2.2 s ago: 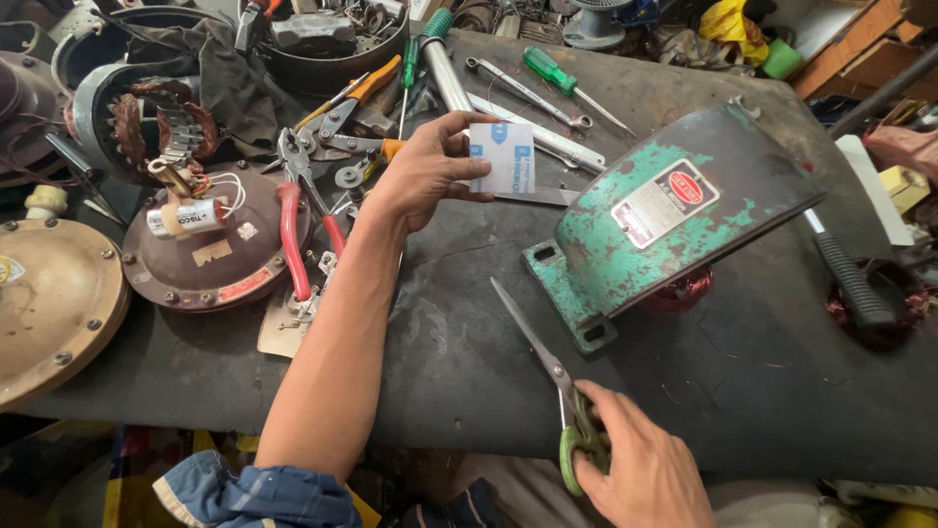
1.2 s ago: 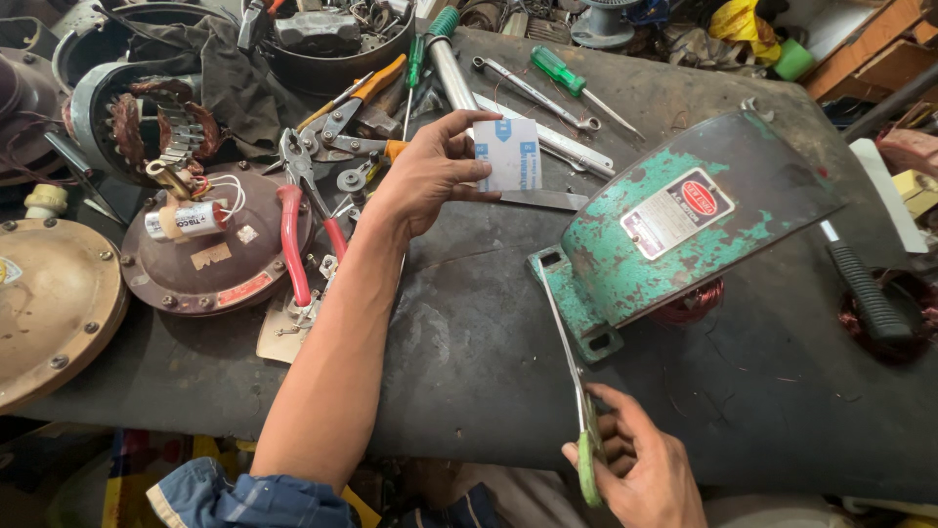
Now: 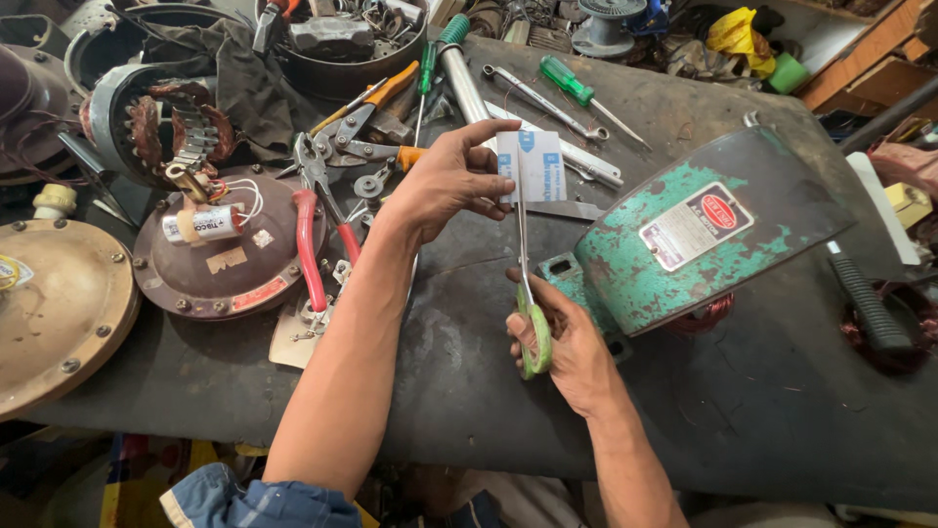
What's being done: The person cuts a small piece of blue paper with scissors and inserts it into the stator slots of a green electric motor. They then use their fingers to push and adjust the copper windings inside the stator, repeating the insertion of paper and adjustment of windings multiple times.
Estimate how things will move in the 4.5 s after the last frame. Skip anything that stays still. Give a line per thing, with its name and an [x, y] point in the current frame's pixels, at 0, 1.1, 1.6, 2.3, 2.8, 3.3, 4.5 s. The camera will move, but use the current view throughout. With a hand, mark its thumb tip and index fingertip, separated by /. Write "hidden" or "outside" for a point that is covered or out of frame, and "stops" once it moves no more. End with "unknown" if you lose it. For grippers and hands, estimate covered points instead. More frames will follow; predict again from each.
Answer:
green-handled scissors: [526, 286] [526, 288] [527, 281] [523, 276] [520, 266] [510, 280] [481, 274]
narrow blue-white paper strip: [507, 164] [507, 164] [513, 171] [512, 184] [508, 195] [502, 177] [522, 278]
blue-white printed paper piece: [539, 166] [542, 165] [547, 175] [544, 188] [539, 201] [536, 222] [536, 222]
left hand: [512, 186]/[519, 129] [511, 187]/[519, 129] [517, 195]/[526, 134] [513, 204]/[525, 155] [509, 212]/[518, 172] [504, 197]/[507, 142] [495, 301]/[582, 214]
right hand: [509, 317]/[506, 276] [506, 319]/[509, 274] [511, 306]/[507, 268] [506, 296]/[505, 264] [511, 282]/[501, 258] [491, 298]/[507, 255] [535, 310]/[553, 293]

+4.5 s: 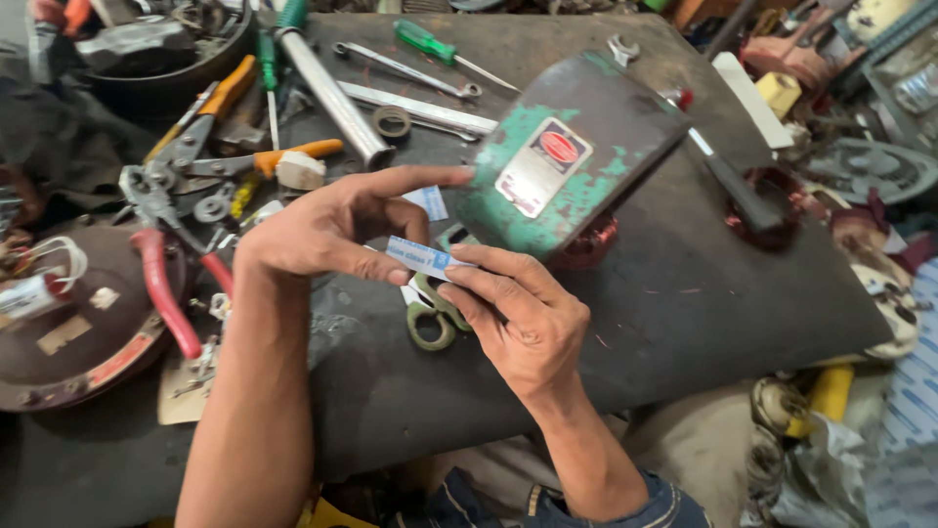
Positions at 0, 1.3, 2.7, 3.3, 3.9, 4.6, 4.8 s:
narrow blue-white paper strip: [421, 258] [476, 298] [515, 325] [500, 328] [487, 337] [484, 340] [479, 341]
left hand: [399, 289]/[464, 178] [471, 328]/[463, 317] [495, 332]/[492, 328] [487, 347]/[473, 337] [469, 351]/[469, 335] [465, 346]/[466, 330] [460, 356]/[454, 337]
right hand: [444, 286]/[455, 265] [490, 308]/[503, 288] [512, 332]/[516, 310] [504, 339]/[511, 314] [490, 346]/[498, 324] [480, 353]/[490, 327] [486, 351]/[492, 329]

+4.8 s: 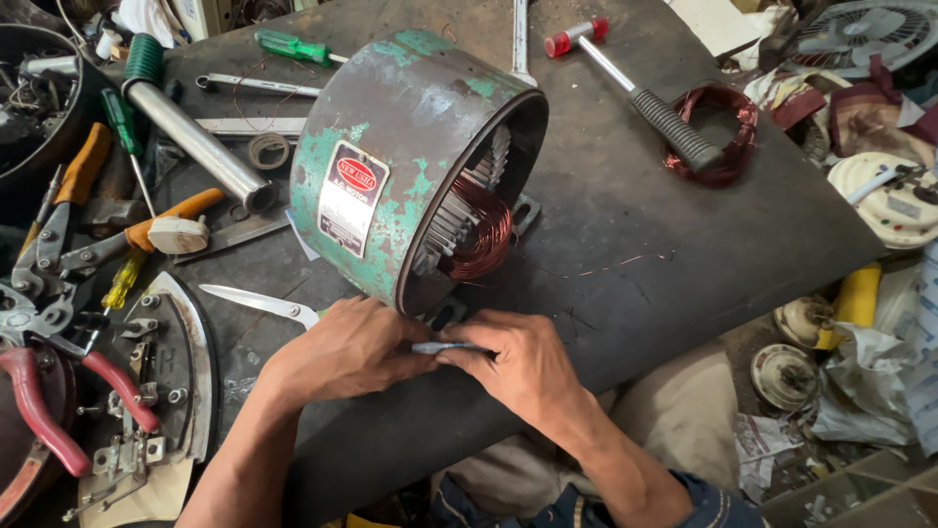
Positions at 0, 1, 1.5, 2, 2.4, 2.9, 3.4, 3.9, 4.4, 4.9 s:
narrow blue-white paper strip: [440, 348] [497, 257] [461, 254] [449, 260] [460, 262] [452, 262] [453, 262] [449, 265] [427, 276] [412, 288]
left hand: [424, 366]/[418, 347] [332, 289]/[340, 295] [267, 186]/[330, 157] [264, 148]/[341, 130] [278, 172]/[347, 147] [290, 179]/[356, 156] [294, 177]/[361, 159] [286, 180]/[351, 166] [224, 251]/[279, 218] [218, 276]/[270, 244]
right hand: [445, 358]/[448, 334] [484, 263]/[488, 241] [449, 259]/[460, 241] [442, 264]/[455, 255] [450, 269]/[467, 255] [467, 267]/[472, 256] [467, 269]/[470, 260] [460, 276]/[464, 264] [435, 290]/[444, 278] [416, 306]/[425, 288]

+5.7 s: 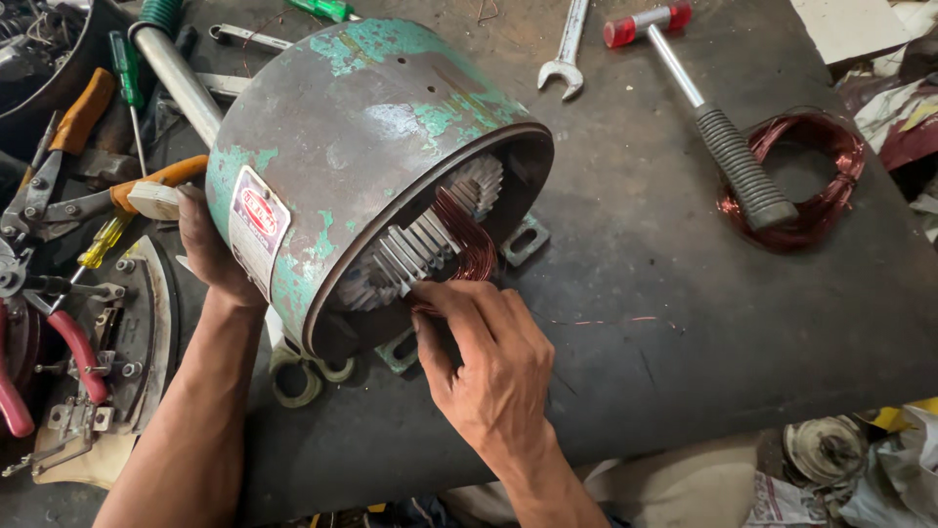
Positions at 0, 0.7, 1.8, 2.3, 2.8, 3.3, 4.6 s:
narrow blue-white paper strip: [406, 289] [410, 292] [431, 281] [445, 275] [461, 253] [464, 250] [564, 275]
left hand: [176, 205]/[247, 163] [188, 201]/[274, 167] [245, 177]/[336, 148] [282, 163]/[368, 144] [314, 152]/[393, 149] [335, 137]/[408, 133] [364, 115]/[439, 98]
right hand: [420, 313]/[424, 287] [420, 312]/[422, 287] [437, 292]/[448, 285] [455, 293]/[462, 282] [465, 272]/[477, 269] [469, 267]/[481, 256] [589, 301]/[603, 284]

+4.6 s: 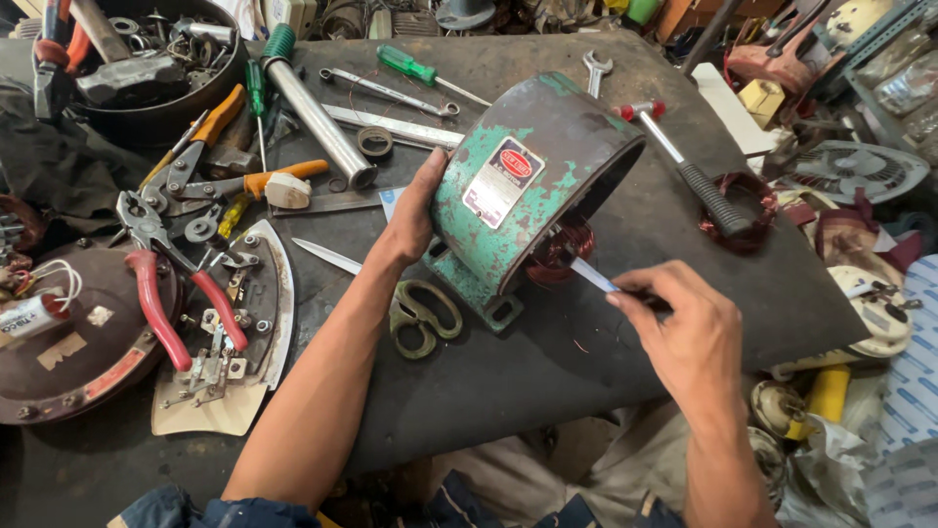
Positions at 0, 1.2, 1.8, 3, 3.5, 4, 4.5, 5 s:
green-handled scissors: [402, 299] [396, 287] [478, 306] [455, 301] [450, 295] [414, 294] [414, 327] [414, 327]
narrow blue-white paper strip: [594, 276] [383, 211] [370, 217] [387, 218] [388, 216] [355, 154] [437, 260] [454, 270]
left hand: [434, 149]/[482, 146] [385, 221]/[400, 227] [394, 209]/[402, 230] [405, 208]/[415, 229] [406, 207]/[413, 227] [370, 164]/[383, 153] [448, 294]/[465, 280] [467, 306]/[479, 295]
right hand: [614, 295]/[624, 281] [413, 329]/[408, 288] [470, 356]/[468, 294] [441, 353]/[444, 285] [443, 340]/[441, 276] [437, 335]/[428, 282] [461, 290]/[462, 254] [478, 290]/[479, 274]

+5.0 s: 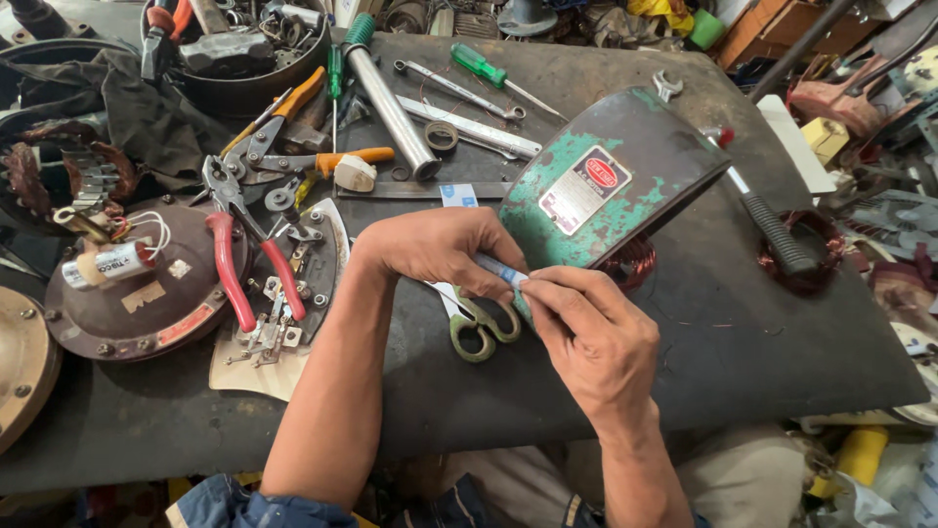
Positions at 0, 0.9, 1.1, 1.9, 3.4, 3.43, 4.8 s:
narrow blue-white paper strip: [503, 271] [514, 318] [512, 324] [516, 327] [503, 343] [503, 343] [586, 295]
left hand: [510, 309]/[521, 300] [515, 351]/[512, 344] [512, 358]/[499, 338] [506, 356]/[495, 338] [501, 355]/[497, 346] [500, 355]/[495, 348] [464, 292]/[440, 297]
right hand: [525, 294]/[531, 278] [525, 346]/[532, 320] [534, 345]/[546, 322] [539, 341]/[550, 315] [516, 366]/[522, 325] [517, 367]/[522, 326] [587, 307]/[598, 285]

